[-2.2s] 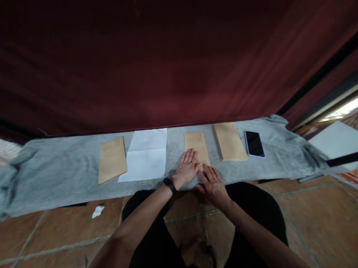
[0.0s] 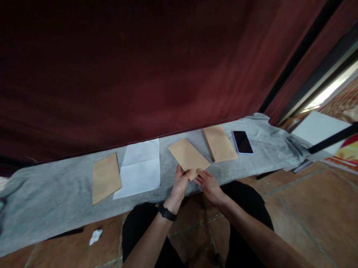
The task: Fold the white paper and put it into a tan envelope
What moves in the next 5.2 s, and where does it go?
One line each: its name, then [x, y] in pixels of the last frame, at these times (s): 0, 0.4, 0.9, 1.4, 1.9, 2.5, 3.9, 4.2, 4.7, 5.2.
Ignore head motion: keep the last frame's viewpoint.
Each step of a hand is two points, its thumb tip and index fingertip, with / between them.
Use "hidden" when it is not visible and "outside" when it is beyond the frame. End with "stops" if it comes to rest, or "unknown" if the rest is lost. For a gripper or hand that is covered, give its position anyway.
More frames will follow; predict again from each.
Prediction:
left hand: [193, 168]/[188, 163] [186, 171]/[181, 163] [192, 156]/[189, 148] [196, 158]/[196, 150] [200, 180]/[200, 168] [206, 194]/[200, 175] [194, 195]/[189, 179] [187, 184]/[190, 180] [184, 174]/[180, 166] [183, 175]/[181, 173]
right hand: [198, 169]/[196, 171] [197, 178]/[192, 174] [191, 189]/[189, 175] [197, 180]/[191, 177] [206, 177]/[201, 180] [194, 172]/[192, 163] [201, 184]/[200, 173] [200, 172]/[199, 171] [194, 169]/[197, 171] [193, 173]/[196, 174]

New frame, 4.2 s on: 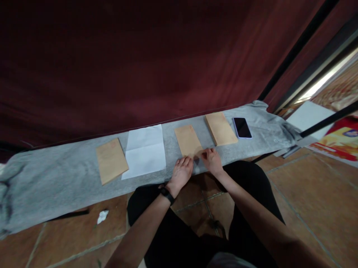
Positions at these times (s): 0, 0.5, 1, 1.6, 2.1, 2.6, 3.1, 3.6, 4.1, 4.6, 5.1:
tan envelope: [189, 141] [191, 139] [188, 141] [194, 136] [219, 122] [222, 128] stops
white sheet of paper: [145, 150] [145, 150] [145, 150] [145, 150] [145, 150] [145, 150] [145, 150] [145, 150] [144, 151] [143, 152] [165, 149]
left hand: [191, 165]/[194, 162] [189, 156]/[184, 149] [188, 156]/[186, 155] [192, 154]/[190, 153] [190, 155]/[190, 154] [189, 157]/[190, 155] [187, 158]/[190, 157] [165, 159]/[154, 152] [165, 158]/[157, 158] [154, 157]/[155, 158] [154, 154]/[151, 149]
right hand: [203, 154]/[202, 153] [198, 151]/[200, 153] [197, 154]/[200, 155] [198, 157]/[199, 158] [223, 138]/[227, 142] [227, 142]/[227, 142] [226, 140]/[225, 143] [227, 141]/[225, 145] [213, 145]/[213, 148] [161, 145]/[164, 146] [179, 142]/[181, 143]

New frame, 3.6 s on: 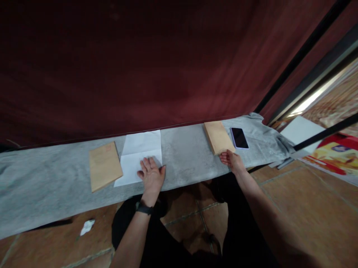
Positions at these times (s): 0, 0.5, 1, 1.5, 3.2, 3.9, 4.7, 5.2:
white sheet of paper: [140, 157] [140, 156] [140, 158] [163, 155] [182, 156] stops
left hand: [162, 166]/[152, 158] [162, 165]/[154, 165] [151, 163]/[152, 164] [151, 160]/[149, 155] [166, 149]/[166, 142] [177, 148]/[173, 141] stops
right hand: [225, 150]/[223, 154] [211, 154]/[211, 157] [159, 151]/[162, 153] [178, 149]/[180, 150] [196, 145]/[195, 140] [190, 146]/[193, 139] [188, 136]/[190, 131] [187, 152]/[186, 144]

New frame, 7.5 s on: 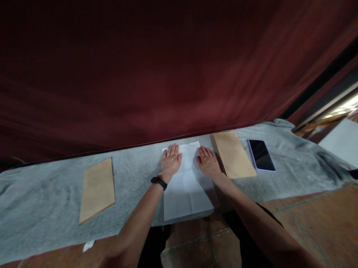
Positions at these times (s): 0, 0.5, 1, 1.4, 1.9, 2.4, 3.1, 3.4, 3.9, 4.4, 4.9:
white sheet of paper: [186, 178] [187, 186] [186, 176] [171, 131] [186, 190] [187, 193] [177, 183] [180, 174] stops
left hand: [180, 155]/[178, 147] [167, 163]/[163, 157] [170, 159]/[170, 157] [142, 146]/[140, 144] [162, 212]/[174, 209] [191, 196]/[196, 184] [157, 208]/[165, 182] [165, 180]/[166, 180] [162, 179]/[162, 175] [162, 180]/[158, 171] [169, 177]/[166, 169]
right hand: [198, 157]/[199, 149] [201, 157]/[201, 156] unknown

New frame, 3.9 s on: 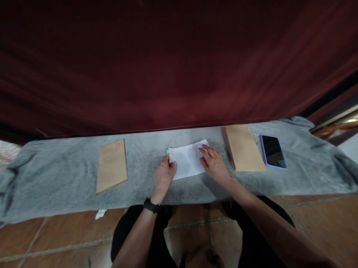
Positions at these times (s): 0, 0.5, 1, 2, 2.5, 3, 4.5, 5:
white sheet of paper: [189, 159] [188, 160] [188, 160] [189, 160] [191, 162] [198, 162] [197, 159] [197, 164]
left hand: [171, 164]/[170, 160] [171, 164]/[167, 156] [178, 163]/[175, 155] [189, 171]/[180, 157] [187, 173]/[180, 158] [202, 192]/[202, 168] [189, 180]/[194, 176] [184, 178]/[190, 172]
right hand: [202, 159]/[199, 150] [193, 158]/[192, 150] [195, 155]/[195, 145] [201, 153]/[198, 145] [197, 149]/[196, 146] unknown

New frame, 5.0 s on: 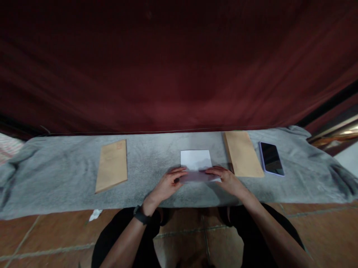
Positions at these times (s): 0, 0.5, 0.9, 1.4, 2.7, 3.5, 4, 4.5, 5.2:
white sheet of paper: [197, 167] [197, 162] stops
left hand: [183, 181]/[190, 175] [184, 171]/[185, 173] [182, 167]/[180, 157] [181, 165]/[179, 154] [181, 166]/[181, 157] [181, 165]/[180, 156] [181, 165]/[181, 158] [199, 168]/[198, 156] [194, 168]/[190, 156]
right hand: [211, 181]/[203, 174] [210, 168]/[208, 169] [209, 165]/[209, 167] [209, 164]/[211, 155] [196, 168]/[196, 157] [194, 168]/[194, 159] [194, 168]/[193, 158] [198, 171]/[194, 159] [204, 169]/[204, 158]

